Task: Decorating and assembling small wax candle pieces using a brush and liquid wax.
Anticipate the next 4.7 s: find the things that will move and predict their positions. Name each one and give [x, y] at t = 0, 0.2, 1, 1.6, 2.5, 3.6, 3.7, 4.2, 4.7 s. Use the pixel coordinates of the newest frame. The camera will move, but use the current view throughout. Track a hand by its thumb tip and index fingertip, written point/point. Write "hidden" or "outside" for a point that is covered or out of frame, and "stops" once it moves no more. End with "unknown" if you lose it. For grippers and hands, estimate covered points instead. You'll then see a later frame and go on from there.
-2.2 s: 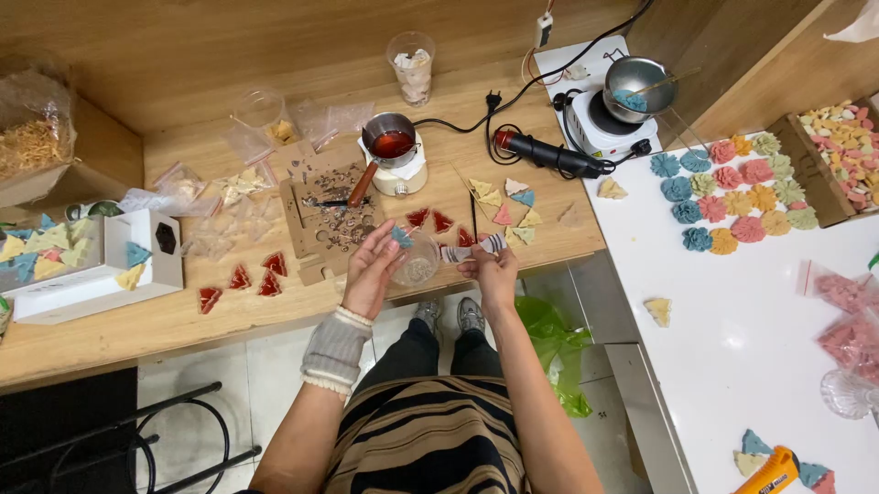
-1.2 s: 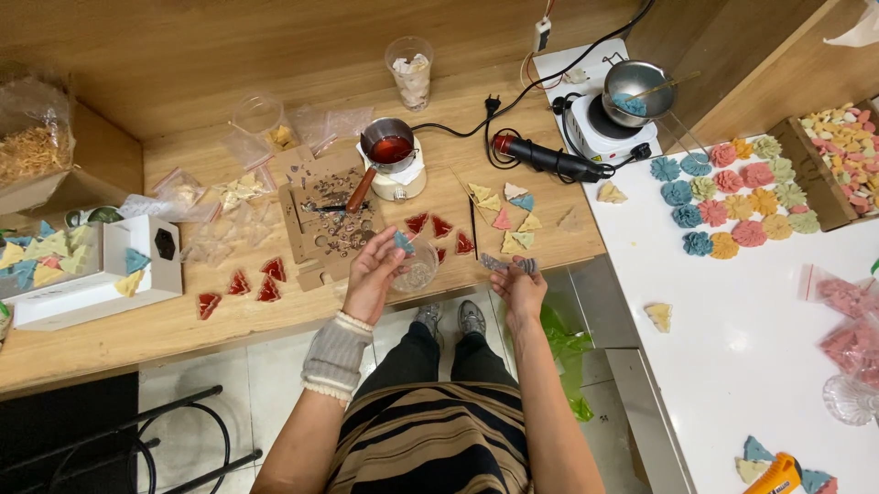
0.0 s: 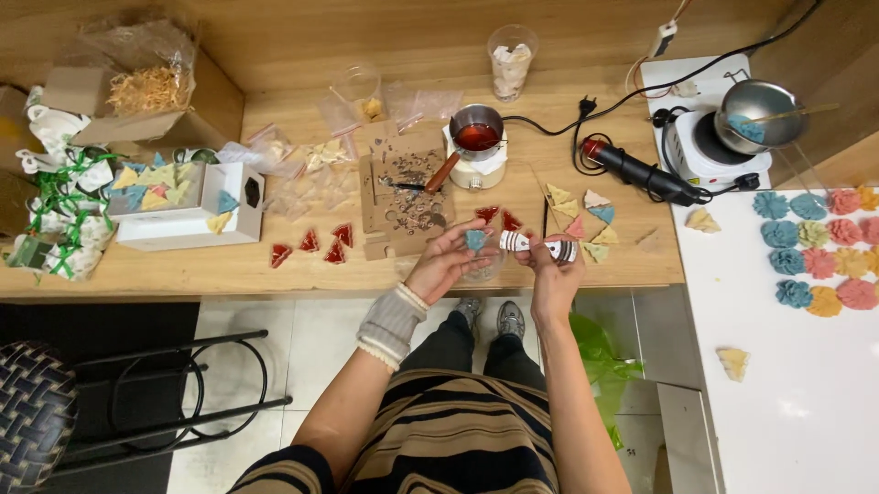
small metal utensil with striped handle: [537, 246] [522, 243] [506, 245] [503, 247] [504, 245] [507, 248] stops
left hand: [472, 251]/[483, 222] [468, 238]/[487, 227] [470, 237]/[485, 215] [465, 228]/[479, 210] [446, 224]/[479, 205] [470, 237]/[475, 212] stops
right hand: [536, 238]/[543, 241] [524, 236]/[528, 232] [505, 240]/[506, 237] [503, 238]/[502, 237] [505, 237]/[503, 236] [509, 241]/[508, 242] stops

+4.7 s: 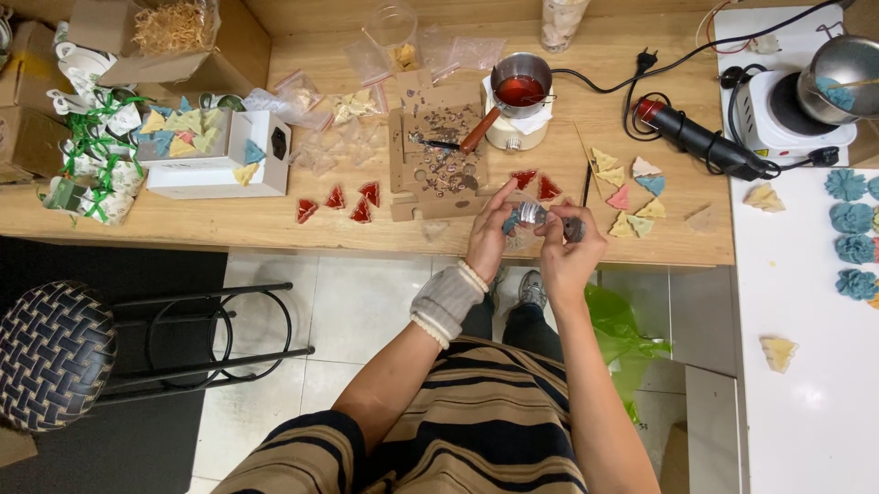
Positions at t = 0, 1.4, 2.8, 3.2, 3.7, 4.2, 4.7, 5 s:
small metal utensil with striped handle: [551, 220] [551, 219] [570, 244] [577, 246] [689, 257] [695, 231] stops
left hand: [505, 209]/[517, 180] [503, 201]/[513, 182] [489, 195]/[509, 183] [492, 196]/[510, 184] [491, 186]/[522, 181] [487, 186]/[514, 181] [491, 194]/[517, 191] [485, 196]/[513, 193]
right hand: [553, 213]/[550, 213] [558, 219]/[558, 212] [565, 246]/[566, 241] [571, 248]/[575, 241] [686, 259]/[696, 256] [604, 221]/[614, 200] [594, 240]/[609, 241] [586, 235]/[595, 216]

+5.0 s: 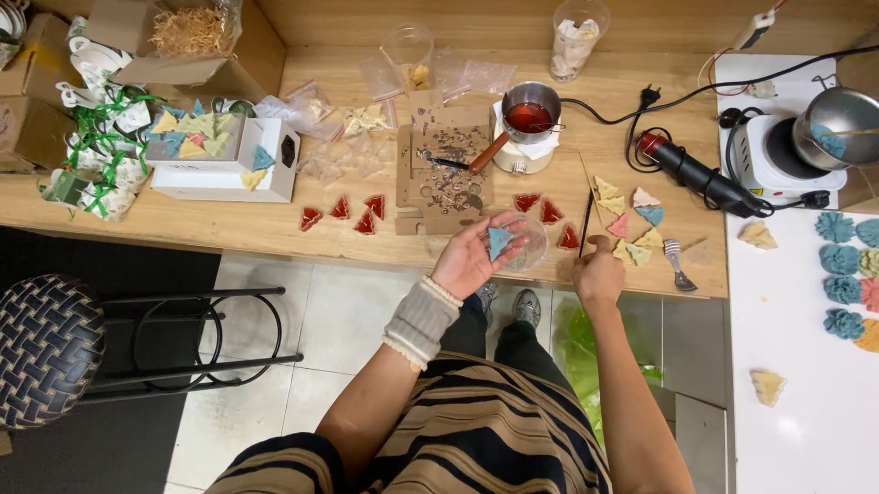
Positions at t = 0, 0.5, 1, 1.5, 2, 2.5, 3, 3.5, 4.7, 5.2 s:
blue tree-shaped wax piece: [499, 242] [502, 244] [514, 239] [496, 247] [489, 244] [515, 263] [522, 268] [519, 263] [509, 257] [507, 240]
thin black paintbrush: [585, 225] [605, 169] [713, 262] outside outside outside hidden hidden outside [595, 272]
white drawer: [703, 447] [703, 447] [703, 447] outside outside outside outside outside [698, 485] [712, 489]
left hand: [485, 217]/[512, 216] [493, 225]/[516, 208] [512, 238]/[526, 212] [491, 234]/[509, 213] [486, 232]/[502, 209] [511, 249]/[531, 226] [516, 253]/[536, 236] [511, 249]/[531, 231] [496, 241]/[525, 221] [518, 254]/[536, 211]
right hand: [581, 260]/[590, 243] [611, 156]/[610, 155] [710, 254]/[713, 263] outside outside outside outside outside [680, 471]/[671, 472] [613, 242]/[591, 243]

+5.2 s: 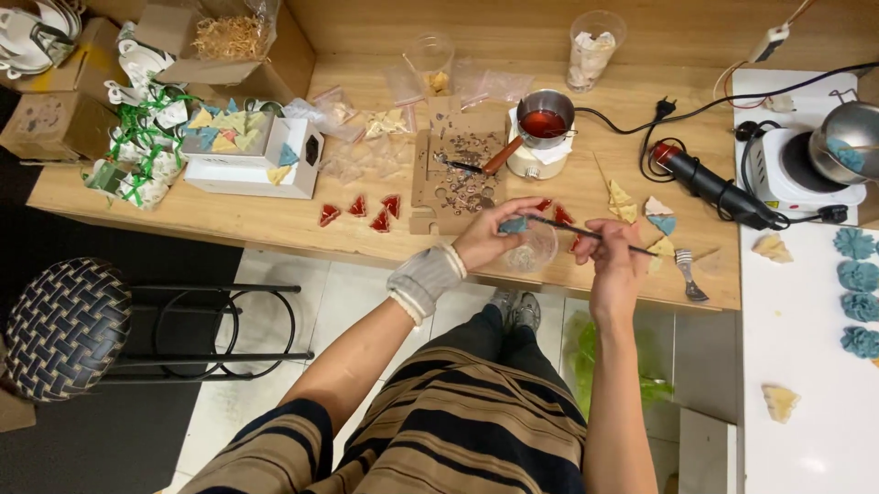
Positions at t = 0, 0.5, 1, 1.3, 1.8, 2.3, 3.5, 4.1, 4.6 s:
thin black paintbrush: [591, 235] [584, 245] [587, 247] [566, 243] [586, 253] [558, 246] [578, 252] [567, 244] [573, 246]
right hand: [614, 226]/[593, 227] [599, 242]/[584, 239] [599, 242]/[584, 242] [570, 238]/[561, 237] [593, 247]/[583, 245] [558, 246]/[551, 241] [584, 248]/[574, 246] [568, 240]/[561, 238] [577, 241]/[568, 237]

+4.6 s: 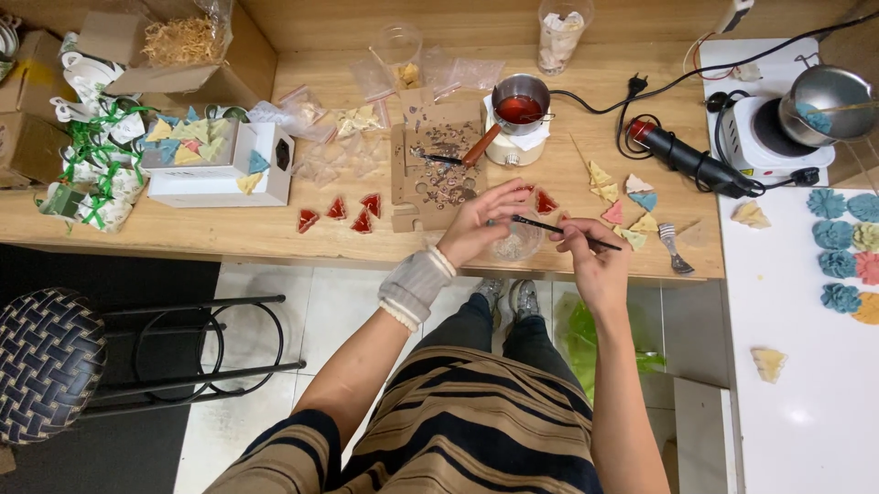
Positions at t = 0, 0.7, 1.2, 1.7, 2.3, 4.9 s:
thin black paintbrush: [566, 233] [562, 230] [573, 231] [575, 232] [583, 239] hidden
left hand: [506, 237]/[524, 182] [493, 193]/[523, 192] [499, 194]/[527, 195] [513, 205]/[527, 182] [490, 184]/[521, 184] [481, 190]/[518, 189]
right hand: [570, 228]/[560, 225] [559, 227]/[555, 221] [576, 230]/[568, 223] [573, 228]/[568, 223] [589, 234]/[577, 232] unknown

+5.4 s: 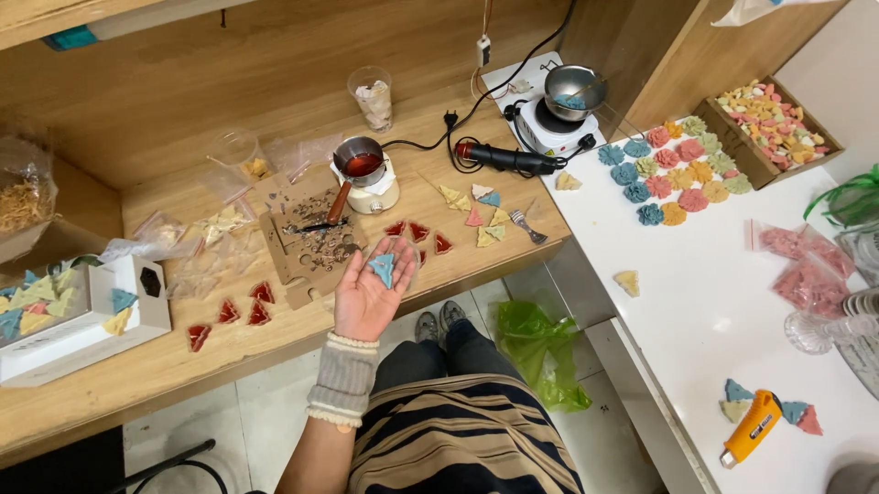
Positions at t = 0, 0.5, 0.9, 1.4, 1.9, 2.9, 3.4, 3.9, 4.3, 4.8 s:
blue tree-shaped wax piece: [383, 268] [389, 264] [398, 271] [376, 278] [383, 278] [435, 239] [437, 245] [375, 224] [406, 204] [375, 255]
thin black paintbrush: hidden hidden [538, 270] [607, 213] [443, 273] [466, 259] [466, 265] [399, 254] [429, 234] [397, 255]
left hand: [357, 252]/[387, 241] [360, 249]/[391, 233] [369, 255]/[400, 240] [348, 263]/[378, 247] [356, 263]/[387, 248] [370, 236]/[388, 222] [351, 245]/[382, 233] [337, 254]/[369, 240] [290, 252]/[337, 224] [352, 249]/[379, 237]

